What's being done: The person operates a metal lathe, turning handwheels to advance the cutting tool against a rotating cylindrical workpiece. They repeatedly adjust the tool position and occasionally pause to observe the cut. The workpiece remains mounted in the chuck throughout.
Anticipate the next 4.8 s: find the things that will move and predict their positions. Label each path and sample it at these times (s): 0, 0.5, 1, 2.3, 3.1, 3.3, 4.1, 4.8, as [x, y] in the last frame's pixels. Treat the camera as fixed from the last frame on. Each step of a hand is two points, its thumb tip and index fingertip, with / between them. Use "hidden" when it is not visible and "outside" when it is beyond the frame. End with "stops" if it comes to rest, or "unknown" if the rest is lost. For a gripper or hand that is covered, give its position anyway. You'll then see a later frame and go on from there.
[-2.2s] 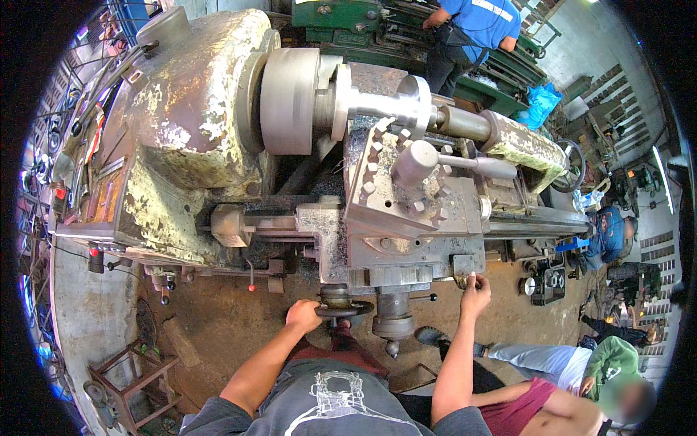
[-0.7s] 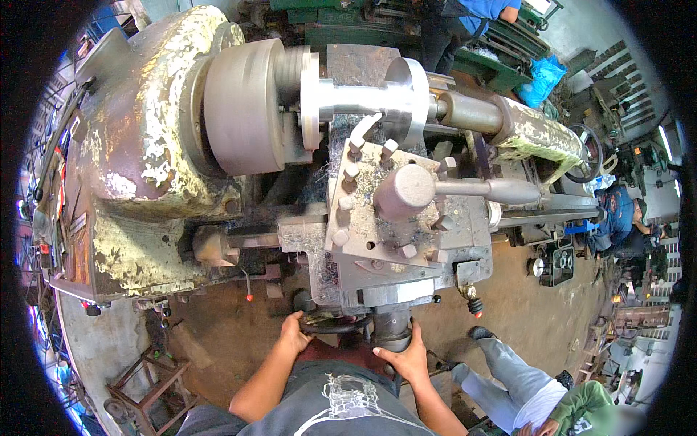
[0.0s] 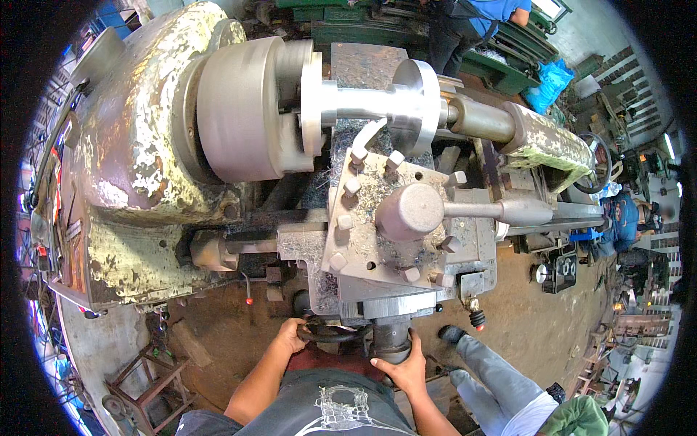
left hand: [304, 321]/[305, 319] [307, 316]/[304, 319] [306, 324]/[308, 327] [305, 325]/[303, 326] [293, 331]/[303, 325] [300, 337]/[306, 329] [312, 338]/[303, 333] [312, 337]/[303, 335]

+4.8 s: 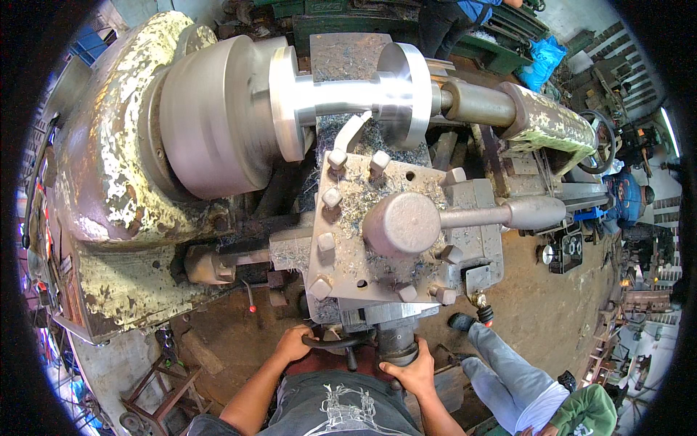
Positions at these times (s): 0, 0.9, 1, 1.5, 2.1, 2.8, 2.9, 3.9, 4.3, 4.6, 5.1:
left hand: [318, 340]/[309, 339] [383, 358]/[372, 347] [383, 358]/[372, 347] [380, 364]/[384, 343] stops

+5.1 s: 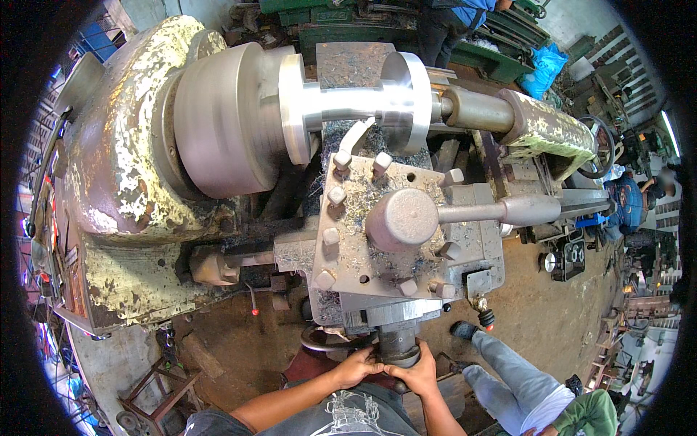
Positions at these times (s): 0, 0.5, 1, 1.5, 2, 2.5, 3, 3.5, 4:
left hand: [385, 364]/[384, 347] [385, 364]/[386, 346] [385, 365]/[384, 345] [360, 376]/[357, 361] [298, 348]/[302, 330] [308, 346]/[309, 330] [312, 344]/[313, 331] [315, 343]/[315, 333] [317, 342]/[318, 334]
right hand: [386, 368]/[412, 344] [386, 368]/[412, 342] [386, 367]/[415, 338] [445, 323]/[444, 321] [439, 300]/[438, 306] [448, 296]/[447, 297] [488, 286]/[489, 292] stops

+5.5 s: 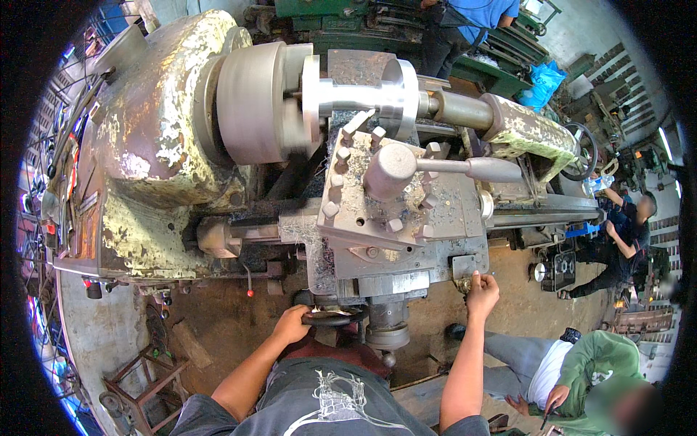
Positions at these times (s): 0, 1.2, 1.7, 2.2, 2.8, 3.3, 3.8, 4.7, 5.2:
left hand: [308, 325]/[309, 313] [307, 323]/[306, 311] [307, 318]/[307, 307] [307, 319]/[306, 307] [305, 319]/[302, 305] [303, 318]/[300, 306] [304, 319]/[302, 306] [309, 319]/[307, 303] [237, 328]/[230, 311]

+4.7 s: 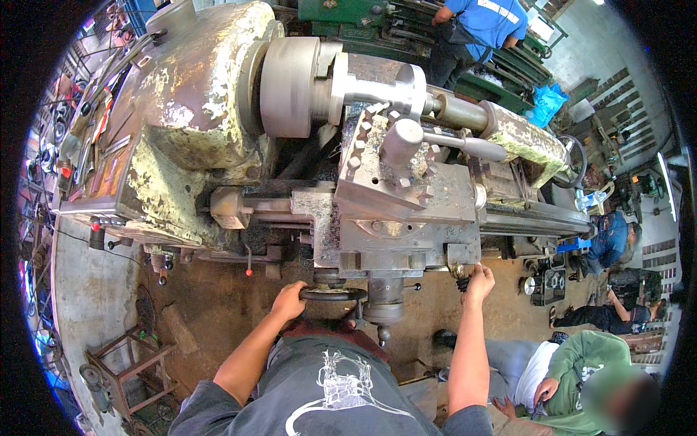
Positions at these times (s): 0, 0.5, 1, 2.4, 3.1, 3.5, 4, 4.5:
left hand: [305, 300]/[305, 284] [233, 305]/[227, 289] [278, 307]/[274, 282] [304, 300]/[305, 286] stops

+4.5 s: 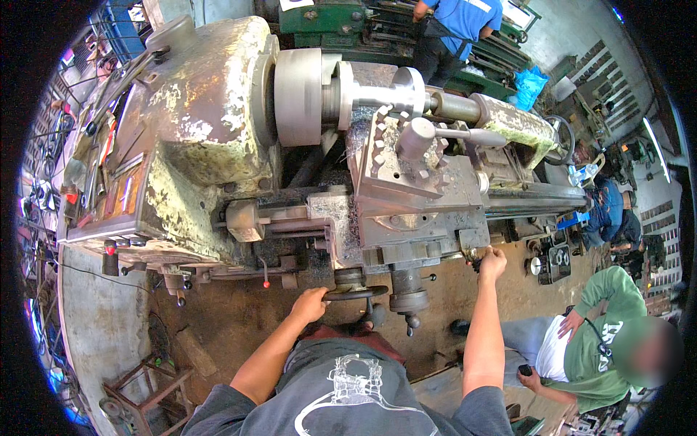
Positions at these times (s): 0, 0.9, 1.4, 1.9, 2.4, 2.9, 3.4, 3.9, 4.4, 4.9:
left hand: [326, 302]/[326, 293] [311, 312]/[308, 296] [228, 345]/[222, 344] [288, 339]/[282, 331] [273, 344]/[265, 336] [330, 307]/[326, 287] [331, 306]/[327, 297] [331, 310]/[327, 302] [333, 309]/[330, 301] [336, 308]/[332, 299]
right hand: [488, 246]/[487, 252] [483, 300]/[482, 298] [484, 316]/[487, 313] [326, 395]/[295, 372] [495, 245]/[496, 243] [487, 245]/[489, 247] [477, 278]/[474, 279] [436, 277]/[428, 277] [443, 276]/[431, 281] [450, 276]/[438, 278]

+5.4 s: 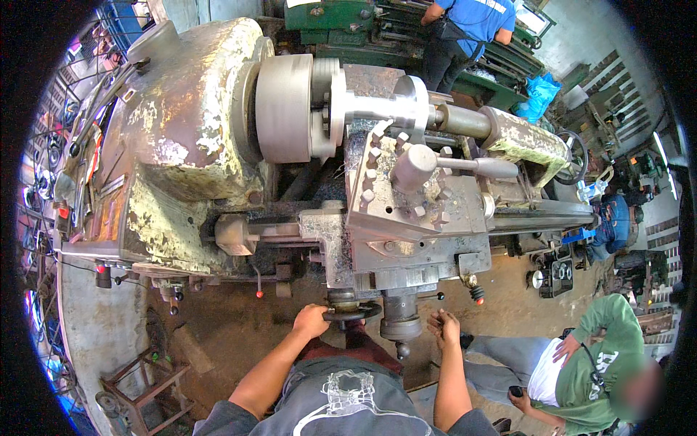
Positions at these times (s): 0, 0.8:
right hand: [442, 309]/[437, 309] [416, 333]/[405, 319]

